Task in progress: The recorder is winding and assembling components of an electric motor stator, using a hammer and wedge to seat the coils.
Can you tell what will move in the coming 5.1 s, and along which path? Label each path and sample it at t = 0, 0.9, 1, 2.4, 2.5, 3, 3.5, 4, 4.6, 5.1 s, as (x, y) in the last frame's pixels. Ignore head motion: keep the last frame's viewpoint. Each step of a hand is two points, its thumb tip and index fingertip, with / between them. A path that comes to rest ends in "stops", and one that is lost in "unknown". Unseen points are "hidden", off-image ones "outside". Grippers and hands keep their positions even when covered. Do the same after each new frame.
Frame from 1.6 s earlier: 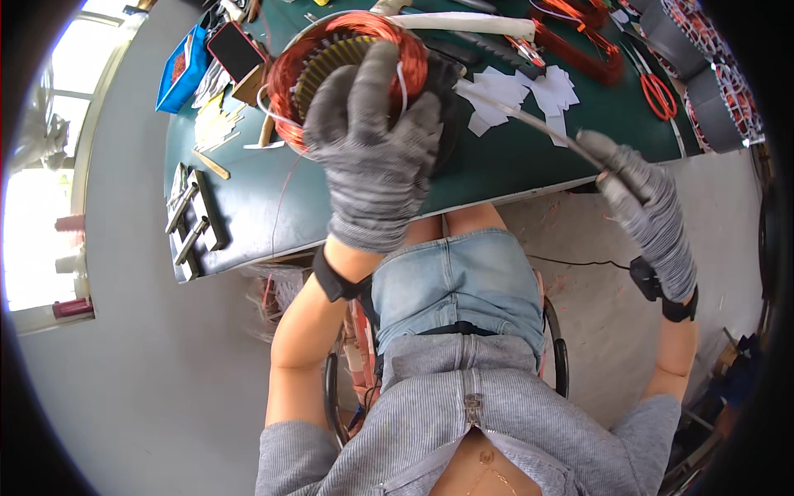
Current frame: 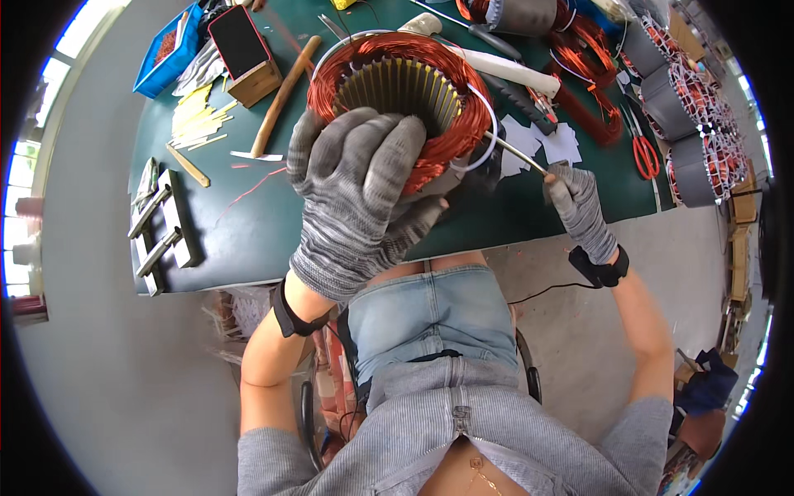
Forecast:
motor stator with copper windings: (397, 112) (401, 103) (404, 102) (405, 107) (400, 105) (384, 101) (421, 117) (397, 100) (406, 101) (406, 104)
long metal rod tool: (527, 161) (513, 147) (526, 144) (530, 212) (526, 208) (527, 177) (547, 174) (560, 152) (556, 203) (539, 179)
left hand: (434, 209)/(420, 153) (463, 171)/(469, 143) (464, 160)/(471, 141) (395, 205)/(432, 173) (395, 208)/(431, 175) (437, 193)/(455, 159) (437, 216)/(417, 152) (475, 153)/(491, 131) (413, 195)/(438, 167) (443, 192)/(456, 168)
right hand: (544, 181)/(547, 191) (540, 170)/(543, 167) (562, 173)/(556, 165) (555, 216)/(548, 190) (558, 218)/(550, 192) (556, 203)/(554, 179) (555, 198)/(550, 202) (602, 184)/(594, 183) (600, 251)/(588, 218) (574, 211)/(562, 186)

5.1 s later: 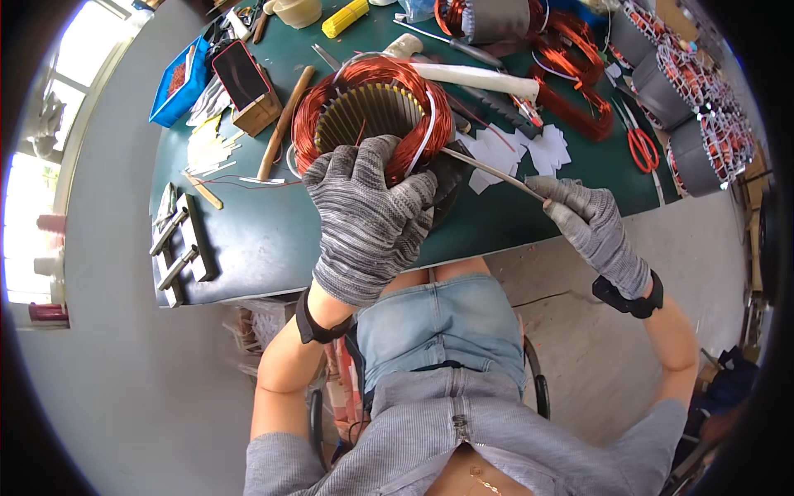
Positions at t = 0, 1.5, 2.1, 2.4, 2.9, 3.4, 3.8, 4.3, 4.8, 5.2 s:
motor stator with copper windings: (372, 124) (371, 131) (369, 154) stops
left hand: (414, 201)/(420, 177) (361, 182)/(346, 136) (356, 248)/(362, 222) (436, 249)/(426, 206) (217, 344)/(216, 263) (213, 435)/(168, 388) (222, 418)/(189, 389) (202, 360)/(198, 368) (178, 323)/(169, 326) (183, 316)/(177, 319)
right hand: (550, 206)/(533, 182) (611, 97)/(620, 85) (410, 347)/(405, 324) (434, 269)/(429, 251) (372, 301)/(366, 269) (287, 333)/(281, 326) (286, 352)/(284, 341) (276, 356)/(260, 349) (254, 335)/(239, 328) (254, 327)/(241, 321)

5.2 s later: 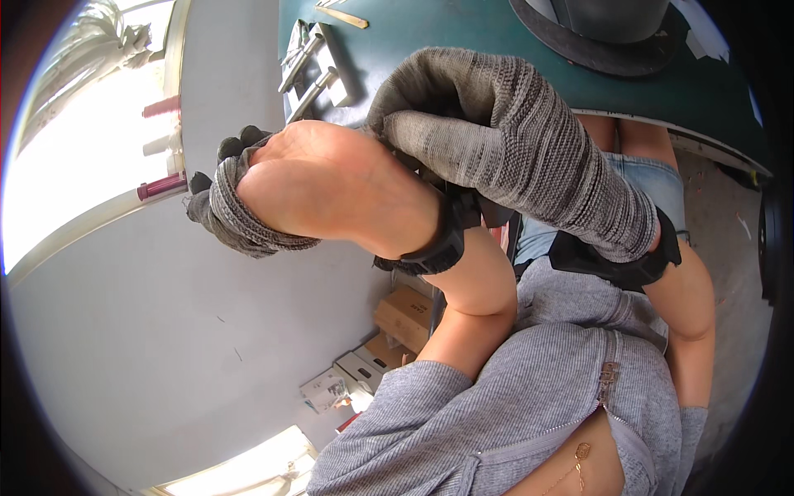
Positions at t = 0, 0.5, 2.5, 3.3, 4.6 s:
black tweezers: hidden hidden hidden (440, 98) (473, 103)
left hand: (302, 134)/(296, 139) (297, 140)/(294, 143) (254, 192)/(248, 177) (316, 189)/(291, 185) (321, 187)/(296, 180)
right hand: (406, 134)/(385, 125) (413, 123)/(386, 112) (729, 82)/(683, 40) (425, 136)/(400, 104) (452, 145)/(437, 104)

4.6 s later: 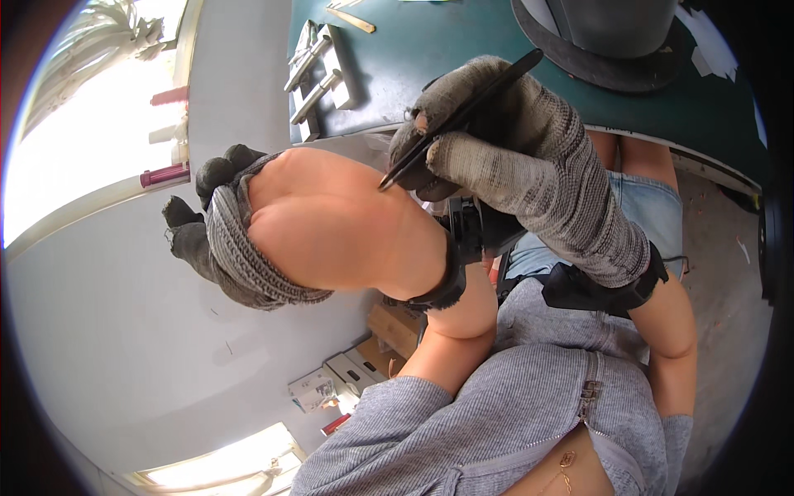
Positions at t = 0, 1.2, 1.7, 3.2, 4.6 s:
black tweezers: (462, 117) (428, 62) (424, 68) hidden (444, 70)
left hand: (315, 190)/(291, 182) (247, 200)/(237, 166) (239, 189)/(235, 168) (191, 194)/(215, 177) (216, 189)/(234, 182)
right hand: (437, 159)/(425, 117) (442, 77)/(395, 63) (430, 88)/(387, 65) unknown

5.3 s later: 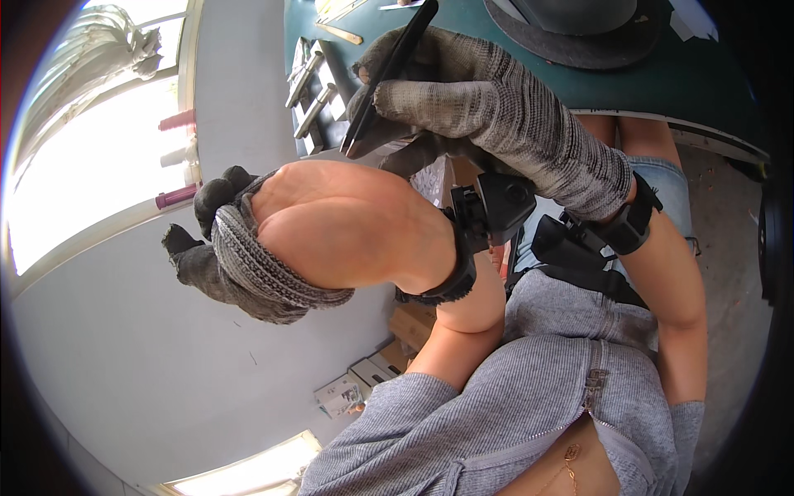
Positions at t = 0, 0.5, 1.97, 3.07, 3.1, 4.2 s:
black tweezers: (391, 74) (392, 68) (380, 76) (403, 79) (403, 80) (410, 74)
left hand: (232, 213)/(245, 204) (238, 216)/(251, 205) (243, 229)/(248, 212) (241, 239)/(252, 224) (241, 240)/(251, 224) (256, 223)/(267, 205)
right hand: (384, 106)/(356, 76) (380, 100)/(360, 76) (379, 137)/(363, 85) (399, 115)/(376, 82) (399, 116)/(374, 83) (403, 123)/(370, 77)

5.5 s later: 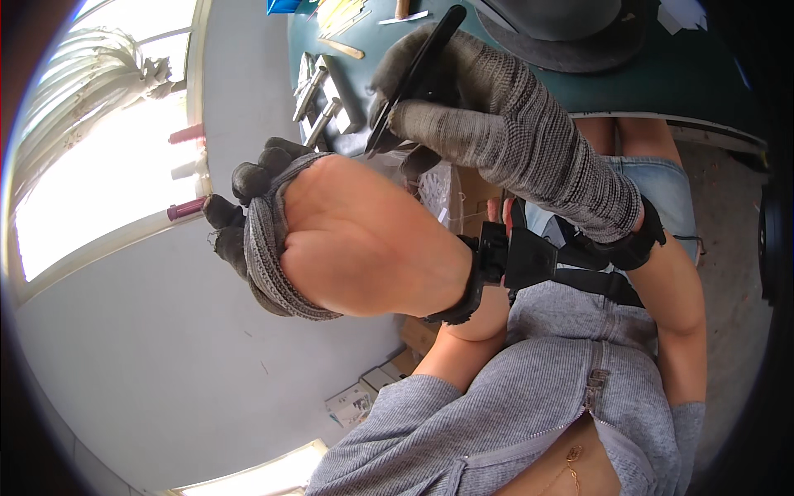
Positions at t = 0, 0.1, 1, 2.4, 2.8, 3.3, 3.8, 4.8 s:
black tweezers: (413, 79) (433, 72) (444, 86) (422, 95) (416, 93) (403, 97) (403, 93) (421, 85)
left hand: (227, 229)/(233, 220) (227, 224)/(237, 217) (231, 233)/(237, 222) (244, 229)/(237, 212) (243, 230)/(232, 212) (245, 237)/(230, 214) (238, 240)/(220, 214) (250, 242)/(248, 222)
right hand: (403, 126)/(378, 85) (422, 108)/(401, 71) (438, 109)/(416, 87) (419, 132)/(396, 97) (415, 127)/(391, 94) (402, 133)/(379, 103) (399, 128)/(386, 99) (411, 126)/(394, 91)

